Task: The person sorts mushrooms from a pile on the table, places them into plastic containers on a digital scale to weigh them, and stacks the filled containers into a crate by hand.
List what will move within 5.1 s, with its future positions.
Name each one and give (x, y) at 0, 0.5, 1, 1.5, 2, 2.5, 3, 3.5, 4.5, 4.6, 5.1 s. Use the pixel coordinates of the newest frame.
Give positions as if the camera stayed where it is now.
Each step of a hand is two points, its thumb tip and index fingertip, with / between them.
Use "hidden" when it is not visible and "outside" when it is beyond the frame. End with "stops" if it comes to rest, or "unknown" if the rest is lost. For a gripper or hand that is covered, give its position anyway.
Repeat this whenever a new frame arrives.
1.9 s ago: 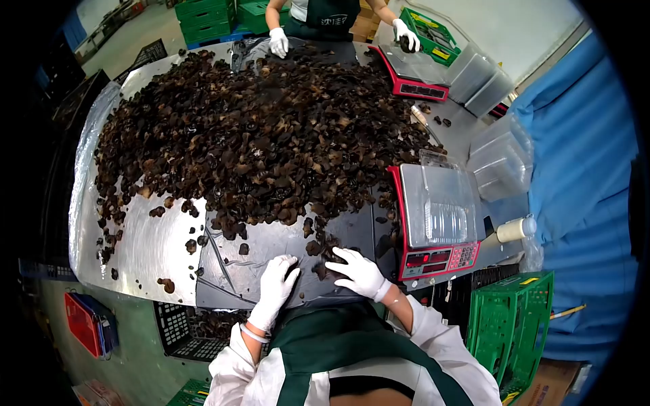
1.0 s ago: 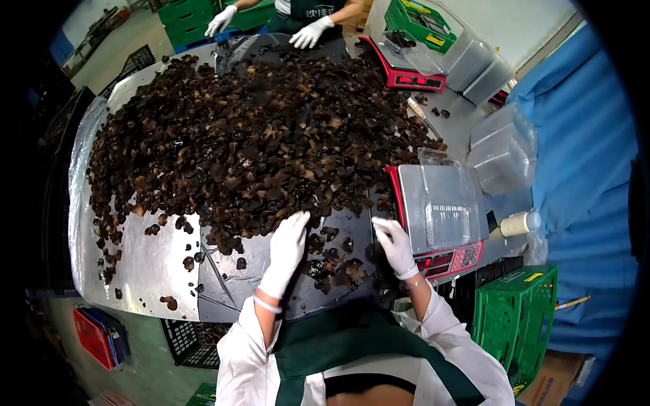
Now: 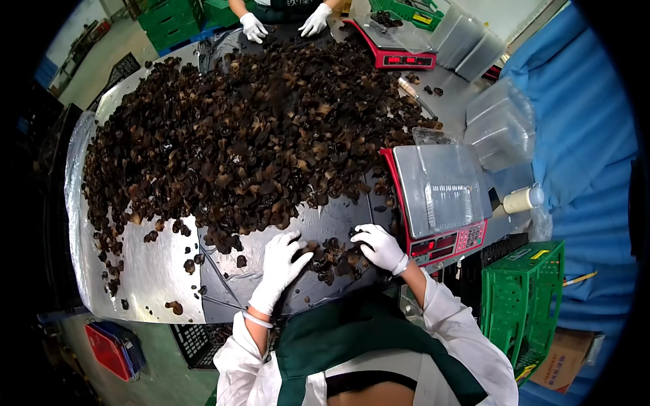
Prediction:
handful of dark mushrooms: (345, 259) (346, 258) (430, 213) (473, 195) (455, 206) (455, 206) (455, 206) (455, 206) hidden hidden hidden
handful of dark mushrooms: hidden hidden hidden hidden hidden (318, 266) (312, 262) (334, 241) (469, 196) (482, 195) hidden
left hand: (308, 256)/(304, 242) (332, 246)/(331, 239) (343, 260)/(343, 247) (342, 258)/(339, 249) (344, 230)/(345, 226) (228, 327)/(220, 316) (296, 273)/(291, 257) (259, 245)/(275, 233) (252, 259)/(244, 243) (235, 267)/(227, 257) (293, 292)/(287, 277)
right hand: (363, 246)/(355, 240) (341, 271)/(345, 251) (421, 215)/(428, 205) (469, 194)/(471, 189) (385, 267)/(387, 259) (338, 283)/(331, 260) (308, 272)/(304, 261) (337, 221)/(319, 223) (486, 185)/(473, 177) (493, 186)/(488, 177) (414, 200)/(414, 187)

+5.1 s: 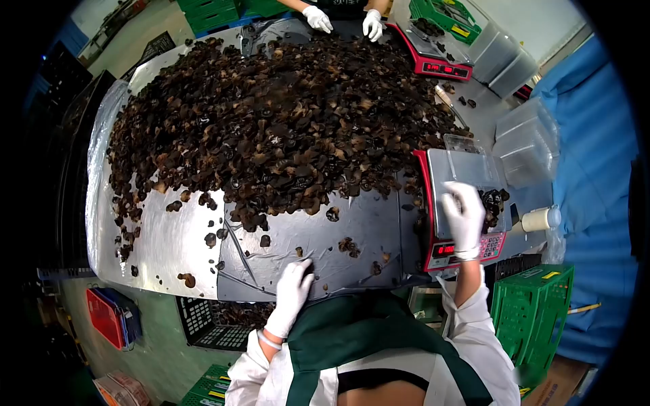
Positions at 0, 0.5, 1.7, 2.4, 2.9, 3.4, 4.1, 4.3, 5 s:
handful of dark mushrooms: hidden hidden hidden (345, 247) (341, 251) (322, 254) (383, 233) (427, 225) (511, 210)
handful of dark mushrooms: hidden hidden hidden (279, 238) (287, 256) (290, 255) (325, 233) (376, 220) (478, 211)
left hand: (313, 277)/(310, 262) (293, 294)/(287, 287) (281, 226)/(269, 203) (273, 251)/(263, 238) (293, 270)/(281, 250) (298, 263)/(292, 246) (307, 229)/(321, 217) (360, 211)/(372, 197) (473, 202)/(473, 193)
right hand: (445, 199)/(447, 187) (337, 257)/(331, 254) (319, 214)/(313, 191) (375, 219)/(372, 211) (345, 263)/(344, 231) (310, 272)/(296, 249) (401, 212)/(375, 205) (446, 211)/(427, 194) (508, 206)/(509, 192)

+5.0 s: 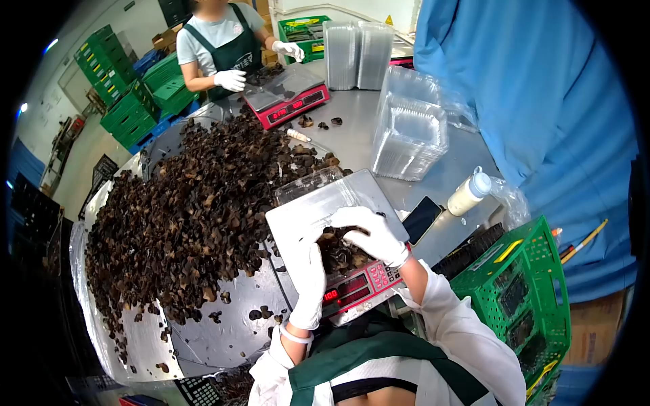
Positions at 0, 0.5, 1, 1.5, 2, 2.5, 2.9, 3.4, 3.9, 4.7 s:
clear plastic clamshell container: (333, 225) (333, 225) (333, 225) (333, 225) (335, 229) (340, 248) (345, 236) (526, 294) (484, 295) (484, 295)
left hand: (312, 248)/(313, 237) (278, 274)/(277, 264) (314, 281)/(308, 269) (293, 291)/(290, 282) (295, 293)/(284, 274) (307, 285)/(307, 275) (329, 279)/(323, 271) (486, 378)/(513, 375) (527, 366)/(550, 364) (510, 385)/(543, 382)
right hand: (345, 237)/(337, 223) (379, 216)/(377, 196) (342, 257)/(339, 241) (355, 224)/(359, 221) (350, 192)/(352, 174) (382, 245)/(383, 243) (405, 251)/(403, 254) (552, 293)/(548, 296) (536, 352)/(545, 355) (550, 264)/(551, 257)

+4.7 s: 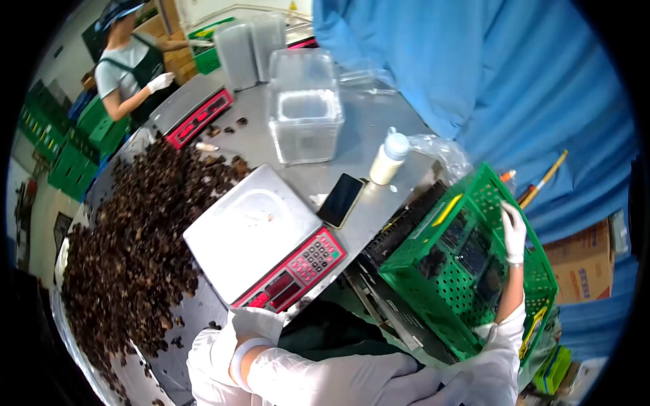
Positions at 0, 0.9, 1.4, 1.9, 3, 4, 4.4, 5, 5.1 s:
handful of dark mushrooms: hidden hidden hidden hidden hidden (197, 345) (198, 344) (207, 334) (207, 338)
left hand: (438, 400)/(483, 404) (203, 373)/(199, 367) (169, 373)/(155, 366) (138, 333)/(134, 333) outside (195, 374)/(178, 363) (198, 363)/(190, 357) (208, 372)/(181, 356) (211, 369)/(184, 351)
right hand: (503, 213)/(503, 205) (322, 99)/(328, 100) (251, 295)/(239, 276) (144, 321)/(116, 305) (202, 371)/(180, 359) (207, 346)/(204, 341) (213, 362)/(187, 332) (215, 341)/(201, 329) (219, 351)/(200, 332)

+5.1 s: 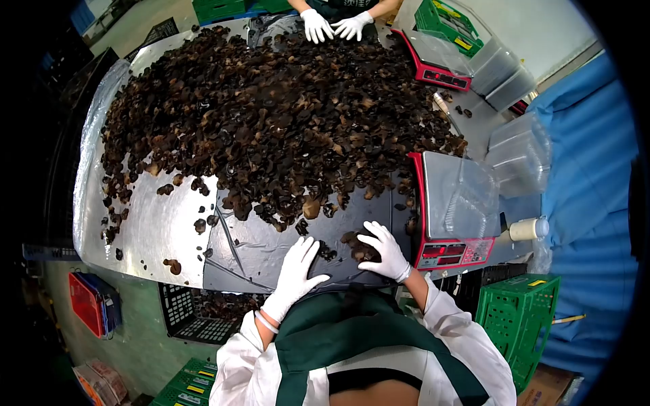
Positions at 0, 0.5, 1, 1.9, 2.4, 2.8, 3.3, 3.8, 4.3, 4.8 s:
handful of dark mushrooms: (361, 248) (355, 249) (415, 224) (493, 221) hidden hidden hidden hidden hidden hidden
handful of dark mushrooms: (323, 251) (318, 250) (361, 223) (465, 218) hidden hidden hidden hidden hidden hidden
left hand: (326, 278)/(315, 242) (325, 257)/(325, 248) (344, 203)/(361, 197) (442, 221)/(448, 206) (358, 268)/(358, 264) (282, 288)/(277, 283) (281, 211)/(270, 191) (279, 276)/(269, 257) (293, 263)/(280, 238) (285, 258)/(280, 248)
right hand: (359, 267)/(359, 237) (344, 256)/(340, 242) (432, 208)/(416, 198) (510, 217)/(505, 212) (458, 242)/(458, 234) (416, 224)/(425, 202) (309, 207)/(305, 178) (340, 251)/(336, 246) (304, 266)/(296, 232) (297, 222)/(291, 196)

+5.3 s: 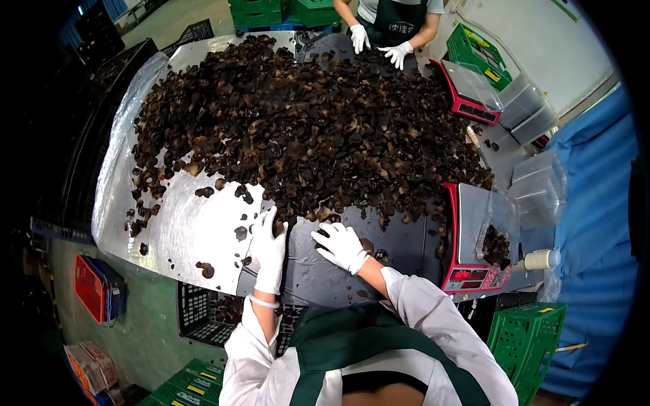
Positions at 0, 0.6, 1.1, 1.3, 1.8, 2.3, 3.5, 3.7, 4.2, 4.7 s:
clear plastic clamshell container: (499, 233) (499, 233) (499, 233) (499, 233) (499, 233) (499, 233) (513, 238) (501, 237) stops
handful of dark mushrooms: hidden hidden (381, 229) (393, 230) (372, 242) (456, 249) hidden hidden hidden hidden
handful of dark mushrooms: (278, 226) (316, 273) (292, 268) (325, 256) (326, 249) (417, 235) hidden hidden hidden hidden
few dark mushroom pieces: hidden hidden hidden hidden hidden hidden hidden hidden (349, 258) (331, 260)
left hand: (283, 225)/(274, 211) (323, 274)/(322, 260) (297, 266)/(293, 247) (322, 261)/(328, 233) (332, 248)/(330, 245) (417, 223)/(420, 217) (382, 251)/(382, 246) (325, 276)/(324, 271) (340, 261)/(342, 246) (325, 258)/(333, 259)
right hand: (320, 250)/(315, 234) (306, 212)/(297, 203) (378, 233)/(371, 224) (388, 233)/(386, 223) (374, 240)/(372, 237) (463, 240)/(459, 233) (517, 264)/(529, 245) (499, 262)/(514, 236) (393, 272)/(390, 264) (369, 257)/(358, 252)

